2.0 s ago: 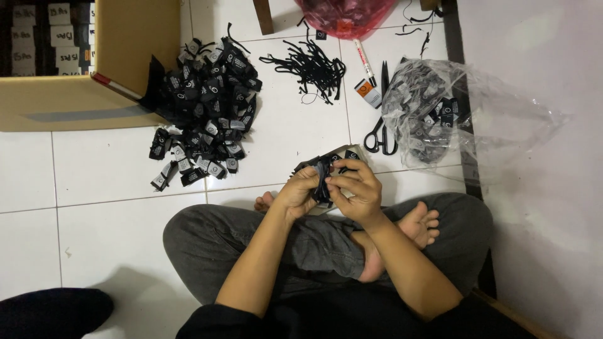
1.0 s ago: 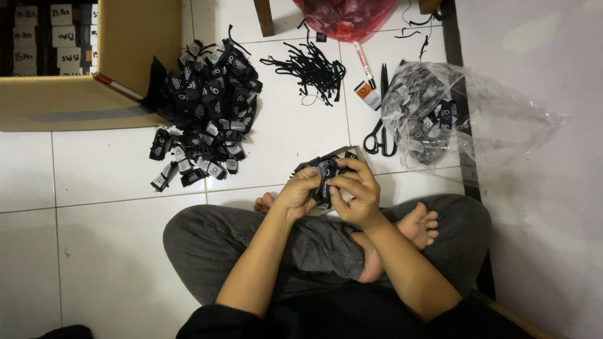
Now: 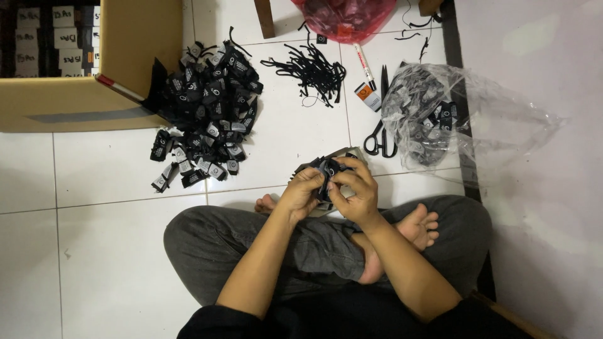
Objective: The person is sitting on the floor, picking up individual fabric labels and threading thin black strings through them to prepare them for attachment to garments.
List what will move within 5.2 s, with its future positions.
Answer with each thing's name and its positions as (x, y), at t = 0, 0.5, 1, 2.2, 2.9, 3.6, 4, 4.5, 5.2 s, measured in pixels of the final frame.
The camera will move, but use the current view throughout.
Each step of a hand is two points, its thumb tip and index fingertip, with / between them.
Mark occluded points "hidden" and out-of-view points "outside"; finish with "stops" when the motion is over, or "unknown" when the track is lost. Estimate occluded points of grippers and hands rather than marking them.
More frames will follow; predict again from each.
right hand: (332, 180)/(333, 180) (330, 181)/(327, 180) (333, 175)/(335, 179) (335, 176)/(340, 164) (334, 176)/(350, 162) (333, 179)/(332, 181) (334, 181)/(331, 177) (331, 177)/(328, 175) (331, 178)/(334, 180)

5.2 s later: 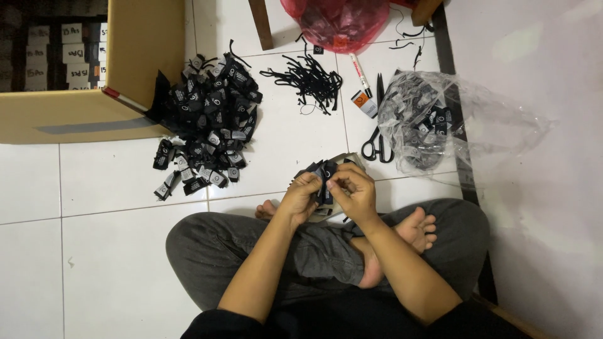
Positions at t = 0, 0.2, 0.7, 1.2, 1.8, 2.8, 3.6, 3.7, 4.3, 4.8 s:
stack of black fabric labels: (323, 184) (323, 184) (323, 184) (322, 183) (323, 182) (324, 182) (325, 174) (310, 170) (282, 162) (312, 169)
black fabric label: hidden hidden hidden hidden hidden hidden hidden (324, 166) (337, 177) (343, 180)
left hand: (321, 178)/(317, 181) (323, 176)/(318, 181) (321, 176)/(318, 180) (322, 177)/(319, 181) (323, 177)/(318, 181) (322, 174)/(319, 180) (327, 173)/(322, 169) (310, 168)/(304, 163) (284, 161)/(280, 158) (312, 172)/(309, 167)
right hand: (329, 182)/(332, 185) (330, 179)/(334, 183) (332, 179)/(323, 173) (333, 180)/(327, 176) (330, 179)/(330, 174) (330, 182)/(324, 186) (327, 177)/(336, 155) (336, 169)/(335, 159) (341, 185)/(339, 183) (343, 180)/(343, 179)

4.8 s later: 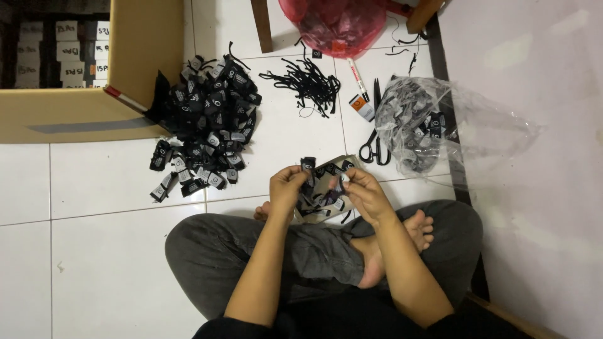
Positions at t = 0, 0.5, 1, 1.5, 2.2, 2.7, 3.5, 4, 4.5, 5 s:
stack of black fabric labels: (308, 171) (318, 179) (318, 176) (322, 178) (323, 184) (324, 183) (319, 175) (318, 176) (324, 183) (322, 174)
left hand: (307, 174)/(305, 170) (316, 180)/(314, 178) (318, 179)/(317, 177) (317, 183)/(317, 180) (323, 184)/(320, 176) (322, 185)/(322, 176) (314, 172)/(315, 172) (312, 173)/(312, 172) (322, 176)/(321, 175) (319, 174)/(318, 172)
right hand: (340, 183)/(340, 181) (334, 181)/(339, 187) (338, 184)/(338, 191) (330, 187)/(328, 193) (334, 183)/(328, 177) (337, 180)/(329, 176) (322, 187)/(329, 182) (326, 185)/(325, 185) (330, 174)/(330, 173) (324, 179)/(325, 174)

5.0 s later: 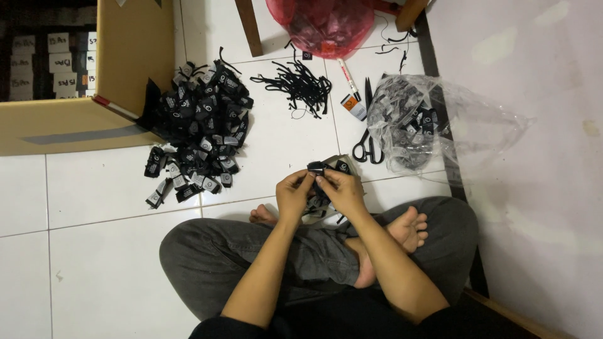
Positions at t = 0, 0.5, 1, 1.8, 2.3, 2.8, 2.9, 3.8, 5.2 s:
stack of black fabric labels: (316, 175) (311, 178) (301, 176) (309, 181) (310, 179) (319, 185) (319, 185) (314, 177) (308, 182)
left hand: (312, 175)/(311, 173) (311, 173)/(308, 170) (301, 171)/(298, 170) (307, 179)/(304, 175) (310, 175)/(306, 176) (313, 173)/(310, 180) (313, 174)/(311, 182) (310, 175)/(307, 176) (317, 181)/(315, 187)
right hand: (318, 180)/(319, 175) (322, 181)/(322, 178) (325, 203)/(328, 190) (322, 180)/(316, 168) (315, 184)/(317, 178) (320, 176)/(321, 174) (320, 177)/(322, 175) (317, 182)/(317, 176) (319, 180)/(310, 164)

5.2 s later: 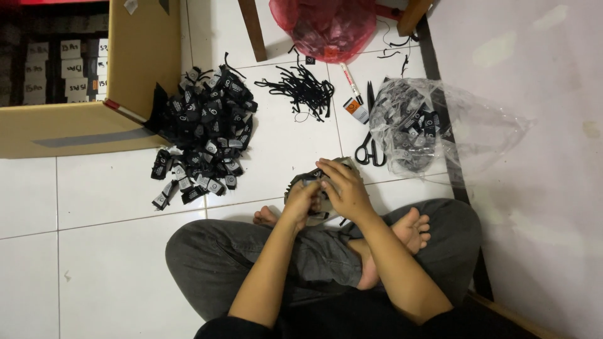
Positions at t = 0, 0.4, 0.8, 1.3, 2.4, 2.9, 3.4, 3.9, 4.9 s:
stack of black fabric labels: (312, 183) (312, 183) (313, 185) (314, 186) (314, 189) (279, 176) (280, 181) (323, 223) (316, 241)
left hand: (321, 182)/(319, 188) (299, 166)/(321, 189) (291, 172)/(319, 191) (297, 173)/(323, 198) (329, 196)/(324, 195) (286, 166)/(293, 178) (292, 175)/(292, 186) (343, 233)/(340, 231) (298, 213)/(327, 230)
right hand: (323, 181)/(314, 165) (319, 181)/(315, 171) (318, 187)/(317, 177) (320, 185)/(320, 183) (322, 190)/(318, 176) (330, 201)/(330, 191) (327, 200)/(326, 189) (335, 192)/(332, 180) (336, 200)/(337, 186)

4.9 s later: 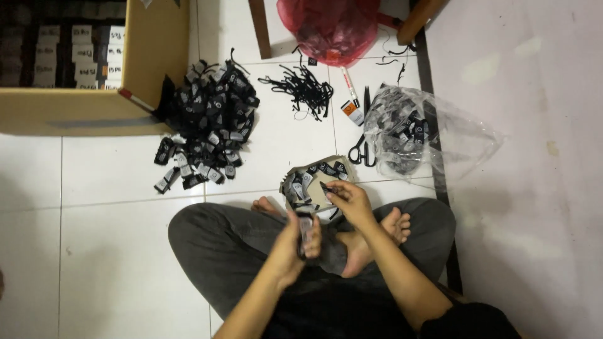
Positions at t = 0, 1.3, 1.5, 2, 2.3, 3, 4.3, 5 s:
stack of black fabric labels: (304, 233) (298, 181) (296, 182) (294, 182) (303, 183) (297, 188) (294, 177) (296, 178)
black fabric label: (325, 187) (322, 178) (322, 177) (325, 177) (327, 171) (319, 186) (317, 177) (310, 184)
left hand: (289, 205)/(316, 224) (320, 183)/(311, 185) (320, 179)/(310, 184) (318, 180)/(310, 182) (292, 164)/(313, 168) (286, 179)/(295, 155) (296, 173)/(307, 171) (304, 173)/(306, 178)
right hand: (325, 197)/(327, 183) (328, 183)/(331, 178) (331, 179)/(333, 166) (338, 175)/(339, 162) (343, 170)/(340, 166) (310, 184)/(311, 180) (320, 179)/(336, 145) (307, 190)/(311, 171)

